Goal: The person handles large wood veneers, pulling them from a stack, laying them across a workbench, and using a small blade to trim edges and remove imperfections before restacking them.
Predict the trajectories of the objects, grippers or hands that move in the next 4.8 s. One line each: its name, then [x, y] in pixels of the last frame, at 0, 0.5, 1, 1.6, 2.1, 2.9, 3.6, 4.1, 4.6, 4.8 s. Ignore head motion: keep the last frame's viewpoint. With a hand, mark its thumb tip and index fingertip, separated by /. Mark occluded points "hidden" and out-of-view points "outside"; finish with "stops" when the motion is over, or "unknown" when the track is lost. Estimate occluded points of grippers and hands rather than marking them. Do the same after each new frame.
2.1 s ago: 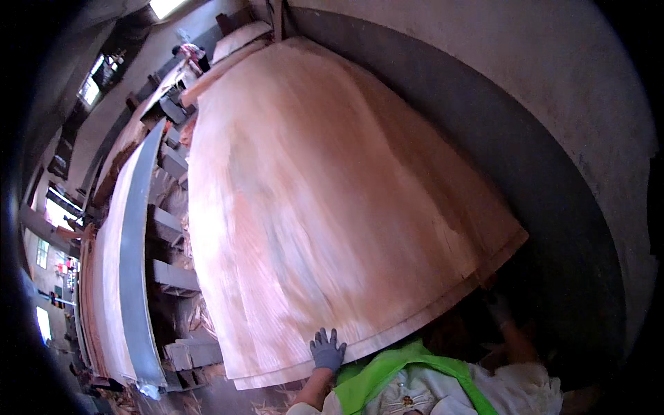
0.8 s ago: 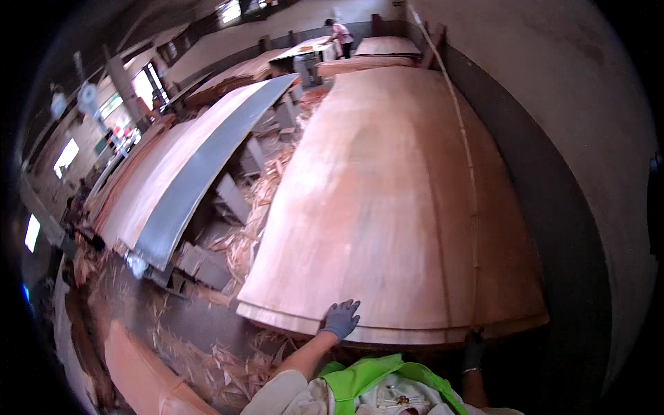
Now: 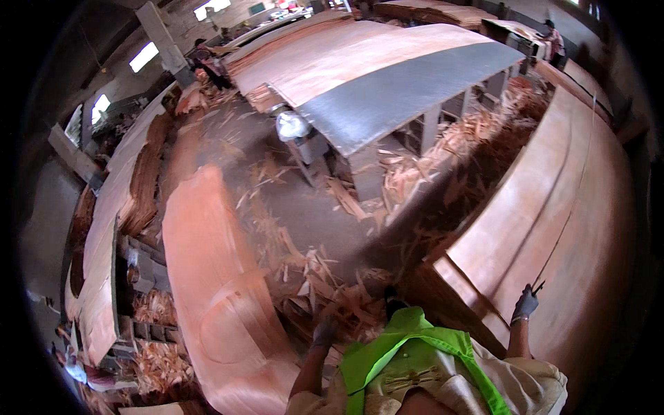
long bamboo pole: [584, 171] [420, 77] [319, 79] [296, 83] [303, 79] [304, 66] [301, 59] [291, 78] [281, 98] [278, 93]
small black-handled blade: [537, 288] [400, 145] [287, 137] [310, 107] [310, 112] [311, 105] [311, 68] [285, 73] [299, 72] [290, 84]
large pale veneer sheet: [368, 57] [368, 57] [368, 57] [368, 57] [368, 57] [320, 69] [300, 60] [315, 54] [312, 54] [308, 61]
left hand: [337, 326]/[334, 317] [311, 238]/[309, 230] [258, 156]/[267, 156] [244, 128]/[247, 130] [240, 124]/[242, 124] [244, 108]/[246, 111] [265, 89]/[268, 91] [283, 103]/[284, 105] [277, 99]/[278, 102] [275, 93]/[277, 96]
right hand: [528, 284]/[524, 292] [414, 155]/[412, 160] [289, 138]/[289, 144] [302, 109]/[304, 111] [303, 115]/[310, 116] [308, 108]/[310, 108] [306, 70]/[306, 76] [285, 74]/[288, 76] [292, 75]/[295, 80] [286, 85]/[287, 88]

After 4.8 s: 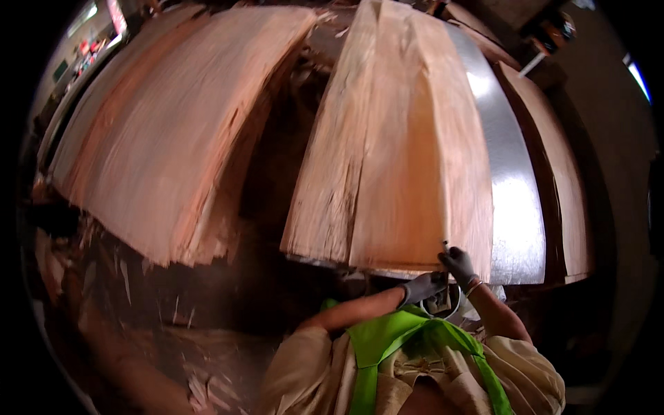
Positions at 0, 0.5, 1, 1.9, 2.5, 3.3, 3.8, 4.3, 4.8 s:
long bamboo pole: [447, 282] hidden hidden hidden hidden [539, 274] [524, 276] [529, 268] [531, 230]
small black-handled blade: [446, 249] [528, 193] [561, 174] [558, 249] [545, 247] hidden hidden hidden hidden
large pale veneer sheet: [379, 150] [392, 148] [420, 127] [460, 177] [475, 164] [496, 185] [492, 173] [487, 174] [480, 182]
left hand: [445, 287]/[445, 286] [337, 248]/[359, 247] [295, 225]/[304, 217] [402, 237]/[402, 233] [419, 247]/[405, 241] [460, 253]/[454, 248] [453, 250]/[449, 251] [428, 253]/[427, 253] [438, 250]/[436, 252]
right hand: [441, 254]/[445, 259] [518, 198]/[521, 206] [552, 183]/[556, 192] [554, 251]/[554, 255] [541, 250]/[539, 255] [536, 282]/[536, 285] [520, 281]/[519, 283] [526, 274]/[525, 273] [526, 278]/[525, 277]

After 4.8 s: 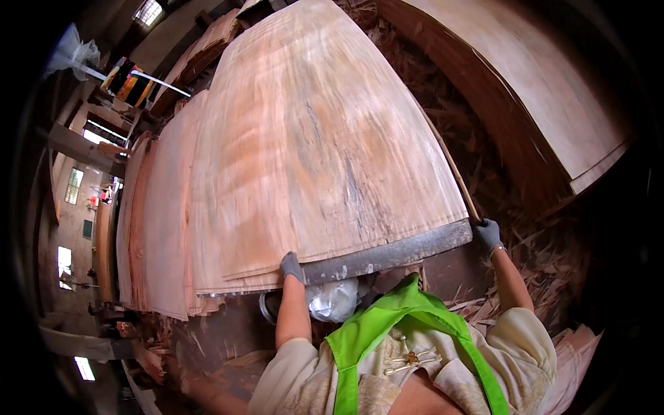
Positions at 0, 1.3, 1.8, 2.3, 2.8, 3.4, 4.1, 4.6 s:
small black-handled blade: hidden [442, 361] outside [524, 398] [531, 391] outside [532, 413] outside
large pale veneer sheet: [322, 156] [366, 119] [366, 119] [366, 119] hidden hidden hidden hidden
narrow curled veneer scrap: hidden [517, 387] [517, 387] [526, 381] [514, 348] [514, 348] hidden hidden
long pink veneer strip: hidden [457, 400] [457, 400] [457, 400] [457, 400] [457, 400] [457, 400] [461, 382]
left hand: [294, 254]/[298, 255] [295, 200]/[295, 193] [429, 228]/[426, 215] [506, 272]/[511, 260] [569, 300]/[570, 296] [570, 369]/[573, 366] [570, 376]/[570, 374] [566, 381]/[570, 376]
right hand: [476, 226]/[475, 225] [435, 372]/[438, 369] [484, 412]/[480, 413] [526, 390]/[523, 391] [530, 390]/[529, 389] [526, 414]/[526, 414] [537, 407]/[538, 407] [532, 410]/[532, 409]

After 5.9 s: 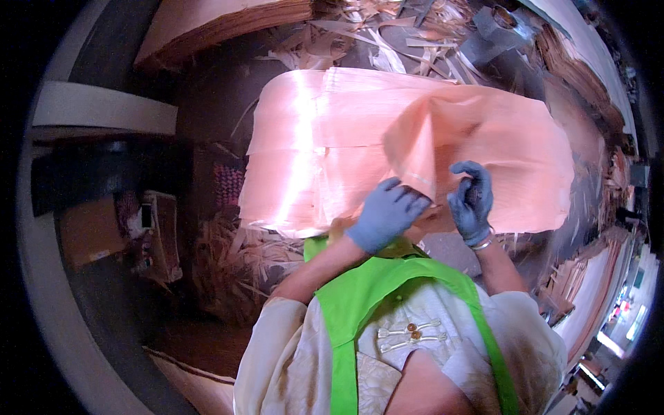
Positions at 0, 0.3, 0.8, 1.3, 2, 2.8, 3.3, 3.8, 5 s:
small black-handled blade: [474, 193] [457, 178] [443, 157] [400, 167] [392, 160] [397, 193] [392, 190] [393, 192] [372, 167]
long pink veneer strip: [456, 192] [455, 195] [439, 200] [448, 202] [440, 193] [448, 193] [450, 200] [451, 202] [441, 187]
wide pink veneer sheet: [467, 124] [470, 124] [454, 118] [463, 131] [435, 118] [438, 121] [436, 120] [432, 129] [443, 120]
left hand: [414, 210]/[423, 199] [410, 212]/[413, 205] [333, 161]/[335, 162] [329, 152]/[332, 151] [344, 165]/[344, 159] [335, 171]/[342, 163] [337, 173]/[340, 167] [352, 186]/[351, 174] [348, 181]/[346, 177]
right hand: [443, 190]/[461, 166] [439, 174]/[443, 170] [440, 163]/[435, 157] [402, 173]/[397, 177] [385, 176]/[376, 174] [405, 203]/[396, 206] [393, 203]/[389, 202] [398, 210]/[388, 206] [363, 180]/[348, 179]

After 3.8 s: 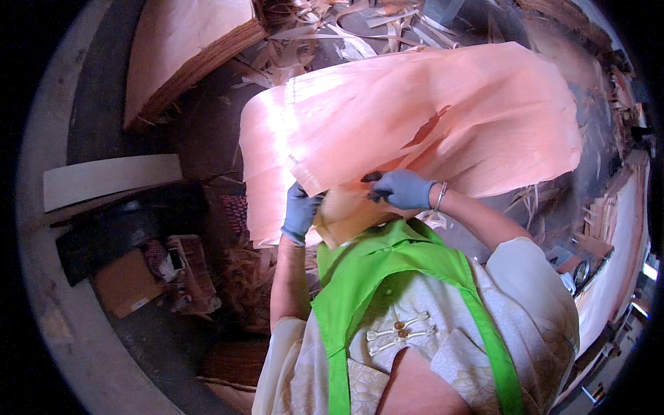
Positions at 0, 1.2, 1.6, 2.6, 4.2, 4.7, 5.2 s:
small black-handled blade: [373, 182] [334, 166] [338, 169] [415, 145] hidden [590, 375] outside
long pink veneer strip: [451, 171] [427, 164] [438, 166] [468, 172] [624, 141] [543, 247] [471, 299]
wide pink veneer sheet: [410, 104] [416, 91] [432, 91] [447, 82] [447, 82] [538, 113] [526, 118]
left hand: [326, 189]/[323, 177] [324, 184]/[322, 181] [323, 179]/[323, 169] [327, 168]/[322, 149] [473, 124]/[474, 104] [510, 129]/[519, 103] [489, 90]/[485, 72]
right hand: [382, 198]/[373, 197] [328, 182]/[316, 184] [322, 173]/[310, 172] [402, 139]/[386, 132] unknown

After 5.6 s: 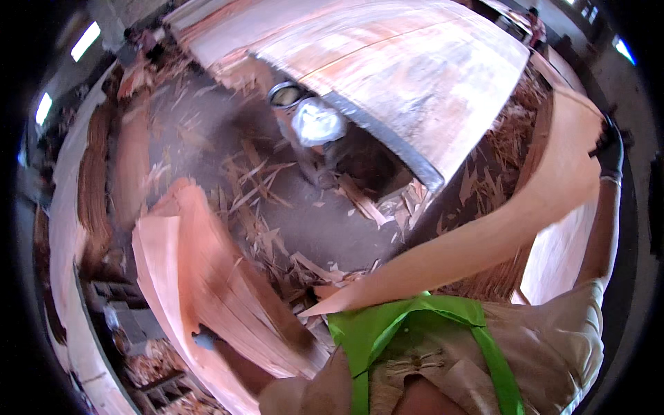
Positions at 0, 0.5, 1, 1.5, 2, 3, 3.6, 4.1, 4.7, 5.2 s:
small black-handled blade: [604, 135] [592, 181] [594, 180] [536, 184] [506, 135] [494, 59] [485, 78] [480, 63] [476, 59] [478, 74]
long pink veneer strip: [488, 237] [563, 170] [552, 138] [552, 89] [512, 25] [432, 68] [439, 95] [443, 84] [446, 83] [434, 90]
wide pink veneer sheet: [166, 275] [315, 217] stops
left hand: [196, 322]/[194, 332] [530, 198]/[518, 150] [535, 149]/[537, 140] [551, 50]/[559, 46] outside [405, 105]/[406, 106] [410, 136]/[406, 136] [393, 138]/[394, 138] [376, 145]/[371, 143] [390, 158]/[383, 160]
right hand: [608, 124]/[602, 119] [601, 164]/[592, 149] [594, 177]/[586, 160] [542, 180]/[534, 177] [514, 122]/[500, 121] [490, 52]/[490, 53] [482, 68]/[481, 71] [478, 53]/[471, 54] [469, 52]/[471, 53] [469, 69]/[472, 71]

